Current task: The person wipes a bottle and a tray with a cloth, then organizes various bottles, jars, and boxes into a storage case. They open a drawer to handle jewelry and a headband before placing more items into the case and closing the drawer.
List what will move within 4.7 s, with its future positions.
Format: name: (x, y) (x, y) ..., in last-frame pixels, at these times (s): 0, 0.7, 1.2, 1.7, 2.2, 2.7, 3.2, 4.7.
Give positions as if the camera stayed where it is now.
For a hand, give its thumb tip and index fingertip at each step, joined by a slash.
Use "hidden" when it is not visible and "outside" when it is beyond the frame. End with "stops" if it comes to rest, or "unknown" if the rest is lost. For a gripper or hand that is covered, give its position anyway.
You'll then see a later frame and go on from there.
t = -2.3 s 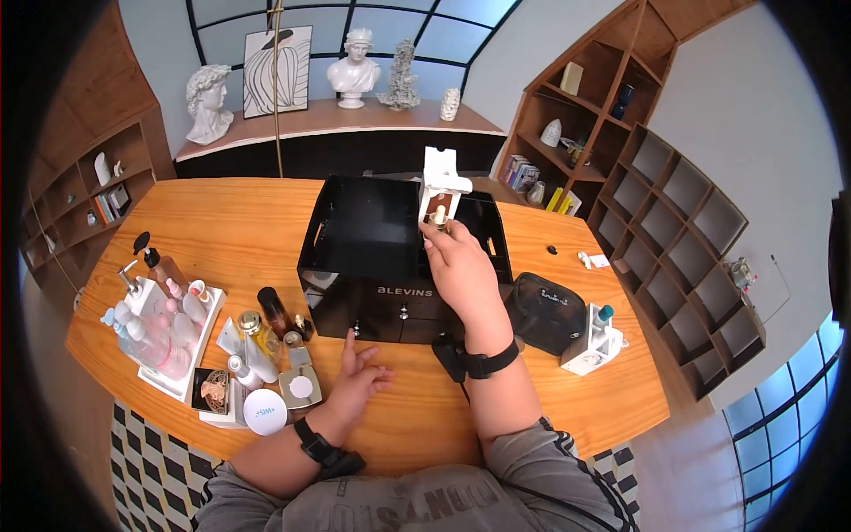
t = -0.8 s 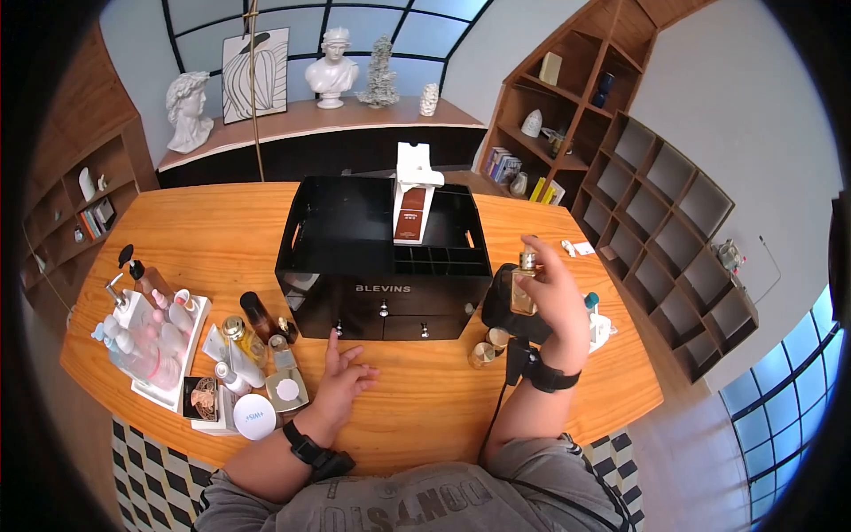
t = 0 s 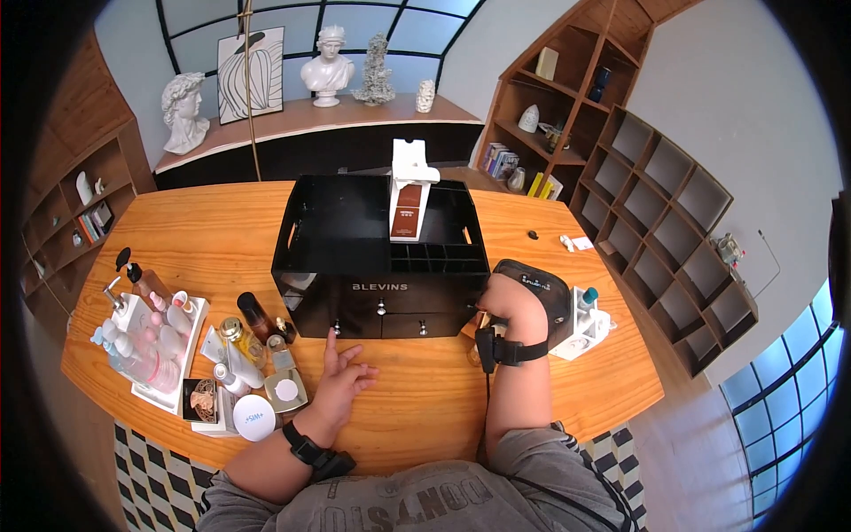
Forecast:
small glass perfume bottle with gold cap: (498, 300) (479, 314) stops
open white and brown carton: (410, 196) (410, 196) (403, 189) (532, 203) (535, 341) (528, 357) (540, 343) (540, 343)
black jewelry drawer with white lining: (380, 299) (380, 299) (380, 299) (380, 299) (380, 299) (380, 299) (380, 300) (383, 334)
left hand: (360, 368)/(332, 329) (361, 368)/(331, 330) (363, 369)/(332, 331) (363, 369)/(332, 332) (361, 368)/(332, 331) (361, 367)/(331, 331) (362, 371)/(332, 331) (361, 363)/(367, 350)
right hand: (480, 304)/(482, 297) (495, 272)/(498, 255) (413, 223)/(409, 205) (542, 273)/(549, 263) (537, 371)/(538, 354) (528, 348)/(533, 325) (387, 336)/(383, 309) (410, 358)/(403, 341)

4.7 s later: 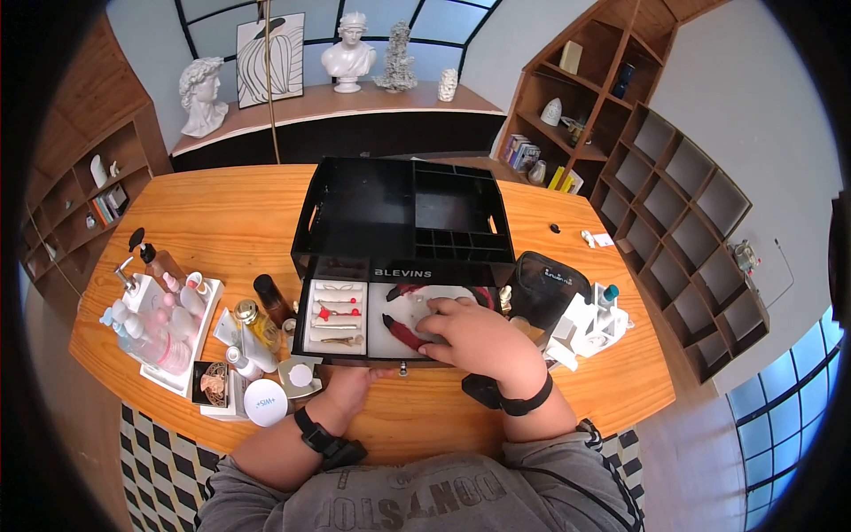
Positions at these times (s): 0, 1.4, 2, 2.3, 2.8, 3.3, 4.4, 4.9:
dark red headband with silver hair ornament: (415, 321) (411, 323) (648, 350) (595, 385) (573, 391) (564, 395) stops
right hand: (430, 348)/(424, 330) (446, 337)/(441, 325) (663, 376)/(662, 368) (611, 391)/(612, 387) (567, 409)/(565, 407) (573, 403)/(569, 394) (354, 351)/(346, 336) (352, 352)/(352, 345)

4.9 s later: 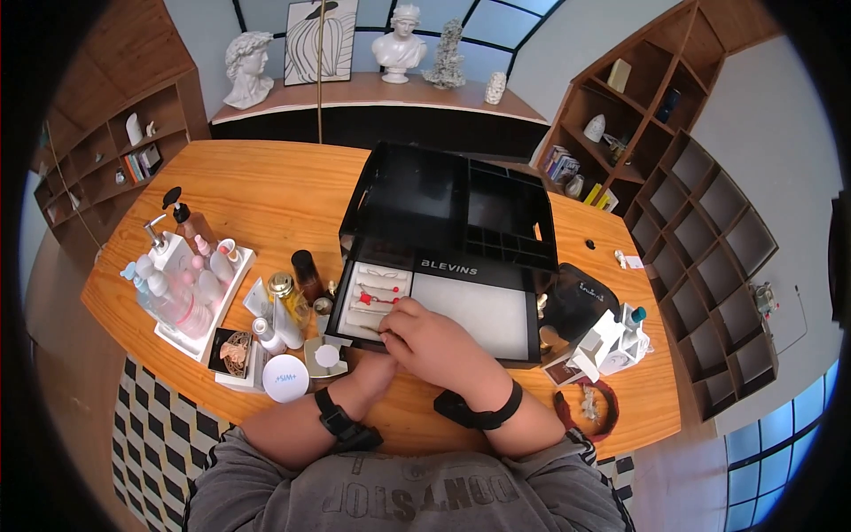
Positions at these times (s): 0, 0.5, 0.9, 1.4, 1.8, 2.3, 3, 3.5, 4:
bronze hair clip: (371, 330) (380, 336) (380, 337) (383, 329) (560, 354) (594, 410) hidden hidden hidden
right hand: (389, 339)/(389, 332) (399, 333)/(391, 330) (397, 333)/(390, 331) (401, 326)/(395, 322) (581, 360)/(577, 350) (606, 412)/(601, 408) (619, 384)/(618, 380) (408, 334)/(401, 308) (392, 322)/(385, 303)

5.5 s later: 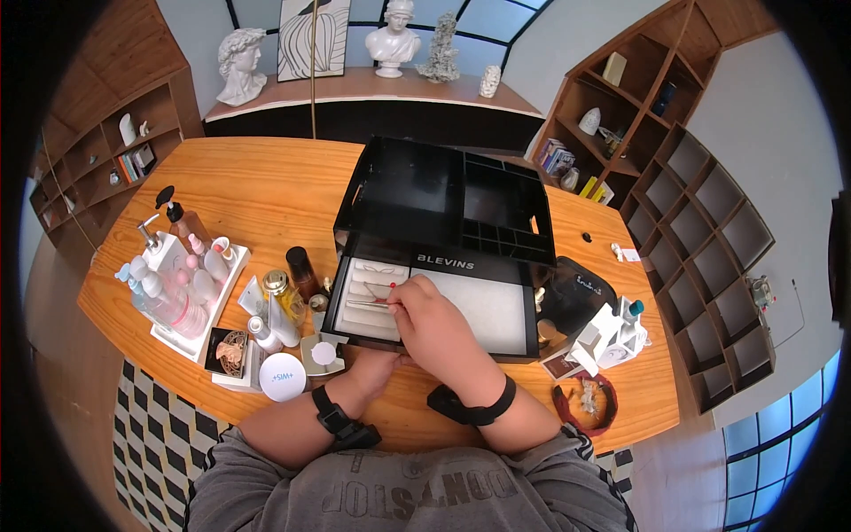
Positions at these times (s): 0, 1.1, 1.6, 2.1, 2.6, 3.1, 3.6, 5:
red ornament hairpin and silver clip bunch: (379, 299) (627, 377) (599, 389) (594, 394) stops
left hand: (408, 333)/(410, 315) (400, 346)/(407, 328) (397, 344)/(408, 328) (397, 340)/(404, 325) (400, 342)/(409, 328) (397, 349)/(408, 328) (407, 342)/(413, 328) (409, 337)/(415, 325)
right hand: (397, 307)/(395, 302) (638, 385)/(639, 383) (616, 394)/(617, 393) (618, 393)/(618, 392) (622, 393)/(624, 386) (624, 391)/(625, 383) (517, 345)/(516, 331) (383, 313)/(388, 283)

